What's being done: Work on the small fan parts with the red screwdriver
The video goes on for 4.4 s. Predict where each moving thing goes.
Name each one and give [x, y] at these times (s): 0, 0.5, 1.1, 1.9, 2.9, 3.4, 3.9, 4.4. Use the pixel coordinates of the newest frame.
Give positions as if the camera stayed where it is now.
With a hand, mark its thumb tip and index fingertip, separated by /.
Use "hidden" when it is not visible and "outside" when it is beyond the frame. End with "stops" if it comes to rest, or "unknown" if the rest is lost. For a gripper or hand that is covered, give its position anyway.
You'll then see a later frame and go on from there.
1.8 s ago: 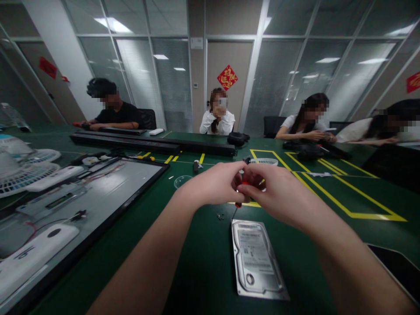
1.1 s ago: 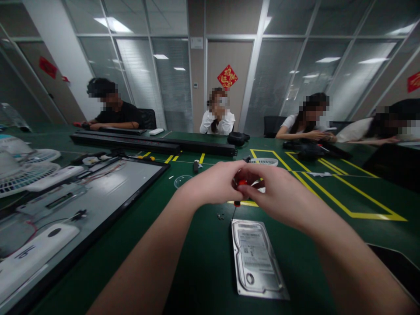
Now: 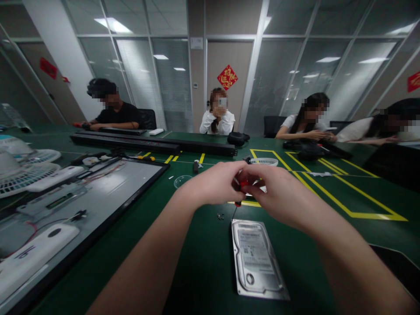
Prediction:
left hand: [245, 197]/[251, 182] [242, 196]/[251, 182] [244, 197]/[251, 182] [244, 199]/[247, 186] stops

